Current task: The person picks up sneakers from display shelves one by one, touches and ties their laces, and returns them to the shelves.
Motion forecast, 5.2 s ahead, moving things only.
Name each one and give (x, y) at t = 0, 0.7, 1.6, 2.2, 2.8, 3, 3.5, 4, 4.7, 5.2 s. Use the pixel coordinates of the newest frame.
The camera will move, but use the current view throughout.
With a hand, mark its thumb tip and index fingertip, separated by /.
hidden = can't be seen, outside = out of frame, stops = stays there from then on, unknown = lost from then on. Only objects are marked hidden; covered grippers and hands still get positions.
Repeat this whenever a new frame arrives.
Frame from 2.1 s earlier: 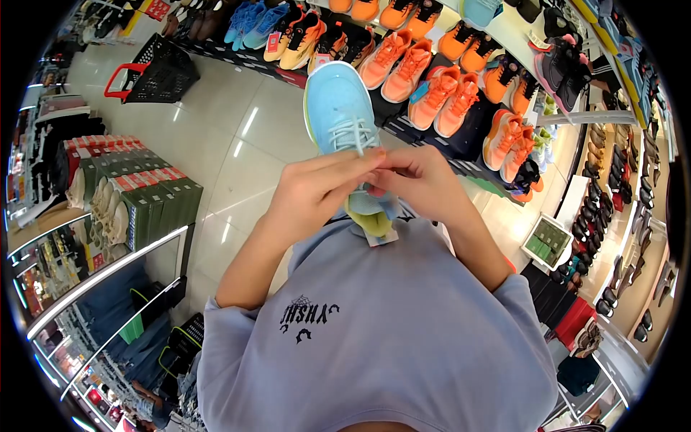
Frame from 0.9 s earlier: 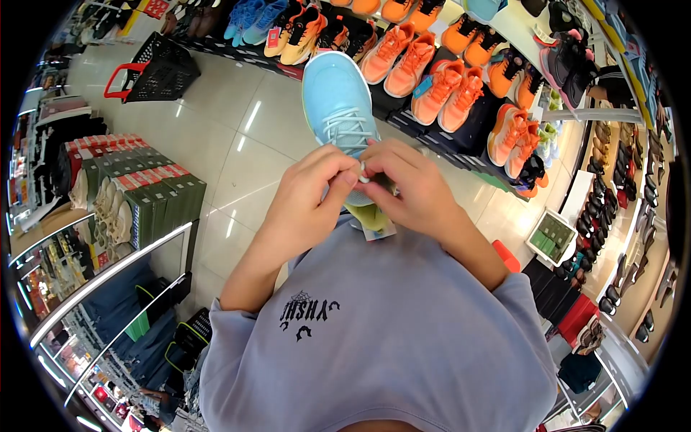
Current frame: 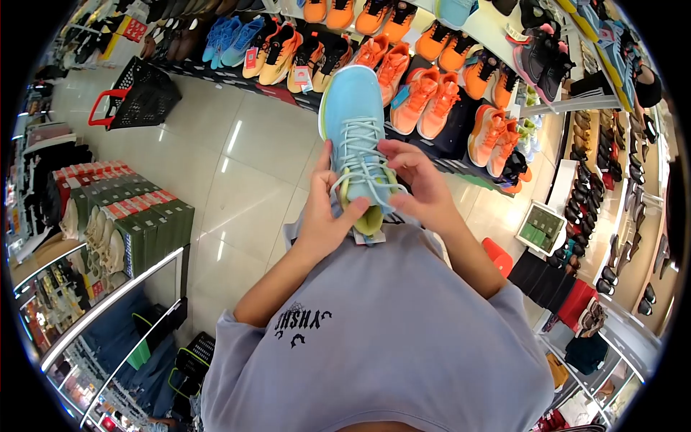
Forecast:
light blue sneaker with lime lining: (358, 146) (421, 124) (545, 60) (547, 59) (512, 15) (506, 15) (504, 14) (503, 10) (487, 14) (487, 14)
left hand: (358, 193)/(346, 177) (388, 193)/(379, 161) (511, 113)/(489, 80) (518, 105)/(492, 87) (452, 12)/(427, 21) (462, 17)/(432, 8) (460, 11)/(432, 3) (436, 34)/(427, 39) (264, 240)/(264, 241) (305, 135)/(303, 136)
right hand: (390, 197)/(392, 167) (421, 181)/(410, 171) (513, 134)/(539, 96) (542, 66)/(532, 58) (501, 28)/(496, 29) (486, 33)/(488, 38) (481, 26)/(492, 34) (476, 27)/(489, 39) (405, 222)/(403, 221) (414, 186)/(410, 185)

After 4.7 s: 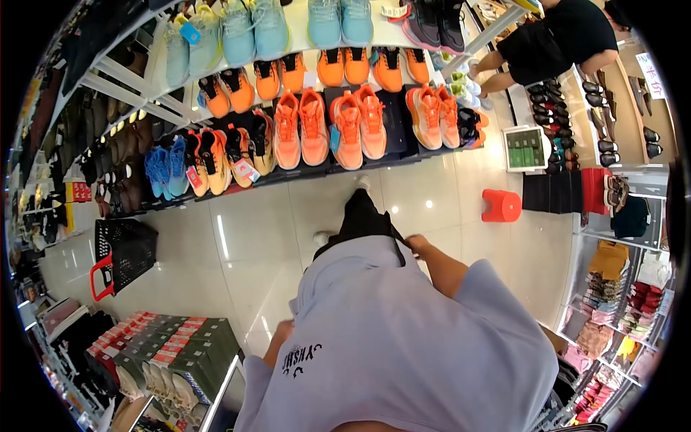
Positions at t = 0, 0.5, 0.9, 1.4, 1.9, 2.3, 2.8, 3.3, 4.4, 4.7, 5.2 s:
coral orange running sneaker: (371, 122) (371, 122) (371, 122) (370, 122) (390, 97) (346, 134) (268, 221) (200, 290) (213, 308) (228, 319) (255, 287)
left hand: (299, 318)/(301, 318) (278, 225)/(277, 224) (306, 216)/(304, 218) (320, 186)/(318, 189) (327, 167)/(328, 174) (311, 124)/(361, 115) (247, 237)/(274, 205) (189, 319)/(189, 276) (227, 313)/(197, 293) (221, 340)/(193, 347) (262, 323)/(242, 303)
right hand: (402, 239)/(401, 239) (391, 207)/(388, 208) (380, 103)/(379, 90) (369, 108)/(368, 103) (397, 74)/(401, 73) (359, 72)/(344, 64) (267, 192)/(263, 174) (317, 317)/(313, 312) (250, 239)/(245, 236) (231, 316)/(217, 298) (293, 294)/(259, 279)

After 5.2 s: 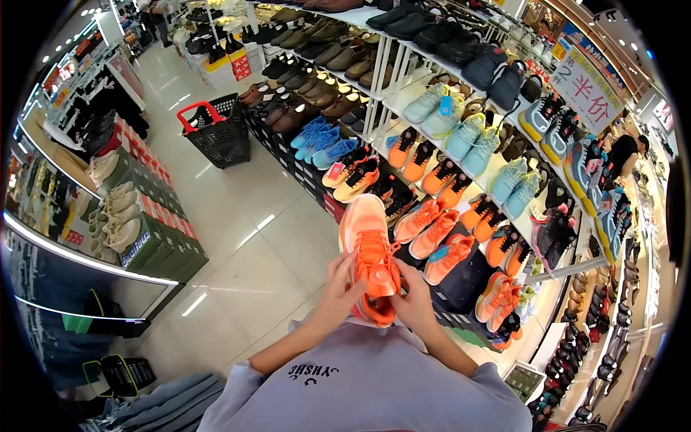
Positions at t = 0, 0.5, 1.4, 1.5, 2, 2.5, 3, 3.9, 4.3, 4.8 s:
coral orange running sneaker: (370, 259) (416, 271) (427, 277) (428, 278) (437, 284) (429, 282) (425, 284) (413, 282) (410, 279) (408, 277)
left hand: (364, 277)/(361, 255) (408, 300)/(411, 283) (413, 287)/(413, 286) (400, 282)/(403, 284) (421, 311)/(420, 309) (429, 312)/(432, 303) (408, 295)/(418, 287) (390, 299)/(408, 281) (397, 291)/(396, 291) (400, 290)/(398, 289)
right hand: (392, 287)/(395, 256) (420, 299)/(427, 288) (441, 311)/(440, 308) (449, 309)/(443, 307) (436, 309)/(435, 307) (422, 317)/(422, 315) (428, 310)/(424, 305) (425, 312)/(420, 310) (417, 306)/(416, 295) (418, 316)/(414, 308)

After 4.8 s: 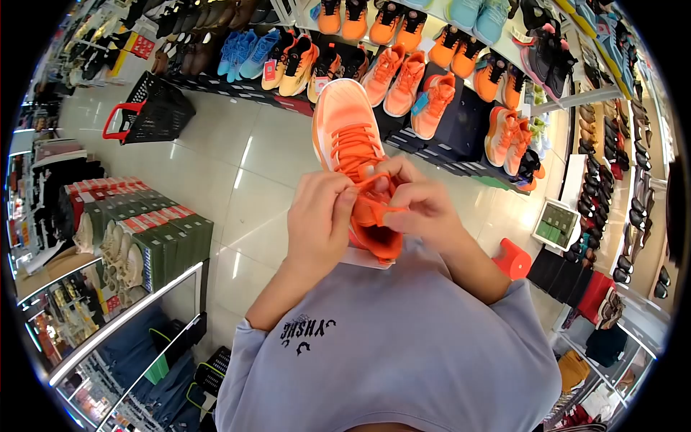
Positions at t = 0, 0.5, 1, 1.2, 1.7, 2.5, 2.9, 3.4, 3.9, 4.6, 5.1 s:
coral orange running sneaker: (354, 164) (347, 163) (338, 166) (337, 165) (369, 156) (474, 117) (498, 118) (497, 128) (500, 129) (509, 123) (515, 106)
left hand: (351, 187)/(349, 185) (345, 179)/(341, 175) (322, 204)/(320, 196) (296, 197)/(297, 191) (351, 189)/(369, 173) (484, 124)/(484, 94) (513, 134)/(521, 127) (510, 137)/(511, 120) (506, 131)/(499, 129) (499, 139)/(498, 136) (524, 144)/(499, 103)
right hand: (388, 219)/(380, 207) (370, 190)/(375, 166) (416, 167)/(399, 170) (402, 170)/(389, 171) (405, 134)/(399, 140) (495, 135)/(492, 136) (518, 118)/(514, 129) (519, 127)/(524, 116) (514, 126)/(511, 124) (540, 122)/(540, 128) (543, 122)/(541, 108)

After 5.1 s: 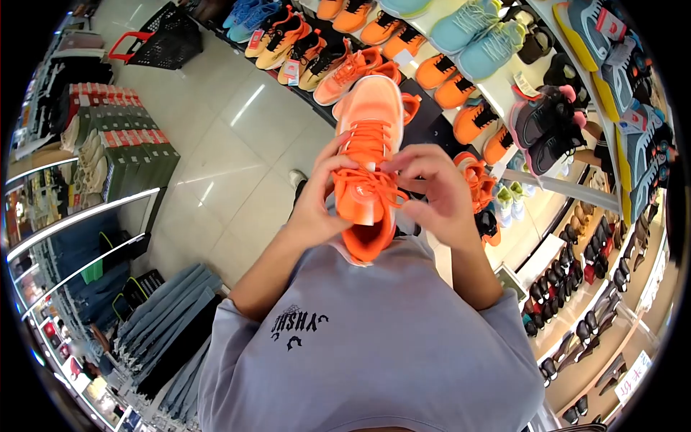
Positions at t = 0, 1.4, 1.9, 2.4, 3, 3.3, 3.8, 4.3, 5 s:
coral orange running sneaker: (367, 164) (410, 146) (405, 149) (408, 144) (410, 139) stops
coral orange sneaker with blue tag: (408, 106) (408, 106) (408, 106) (390, 102) (391, 112) stops
left hand: (369, 216)/(357, 153) (258, 282)/(259, 282) (290, 231)/(289, 232) (376, 147)/(359, 127) (373, 148)/(359, 129) (368, 148)/(358, 128) (353, 150)/(346, 143) (233, 211)/(235, 214) (182, 158)/(184, 159)
right hand: (399, 201)/(404, 182) (405, 164)/(407, 158) (386, 161)/(394, 161) (397, 145)/(412, 142) (403, 142)/(418, 137) (401, 140)/(416, 138) (399, 145)/(415, 142) (358, 143)/(362, 145) (283, 99)/(283, 102)

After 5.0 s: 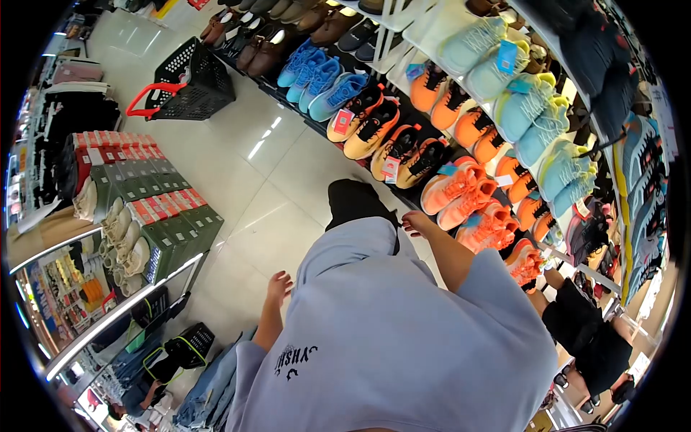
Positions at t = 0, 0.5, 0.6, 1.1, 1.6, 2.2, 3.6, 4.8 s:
blue gradient basketball sneaker: (338, 96) (338, 96) (338, 96) (336, 94) (331, 88) (335, 83) (244, 44) (212, 70)
left hand: (289, 273)/(285, 269) (234, 215)/(233, 214) (227, 209)/(227, 209) (248, 130)/(250, 129) (322, 82)/(325, 73) (321, 74)/(321, 55) (214, 47)/(260, 45) (185, 39)/(229, 31)
right hand: (402, 216)/(400, 217) (347, 154)/(348, 158) (343, 135)/(346, 137) (339, 86)/(355, 88) (333, 85)/(343, 83) (338, 78)/(344, 73) (238, 51)/(230, 45) (257, 14)/(274, 11)

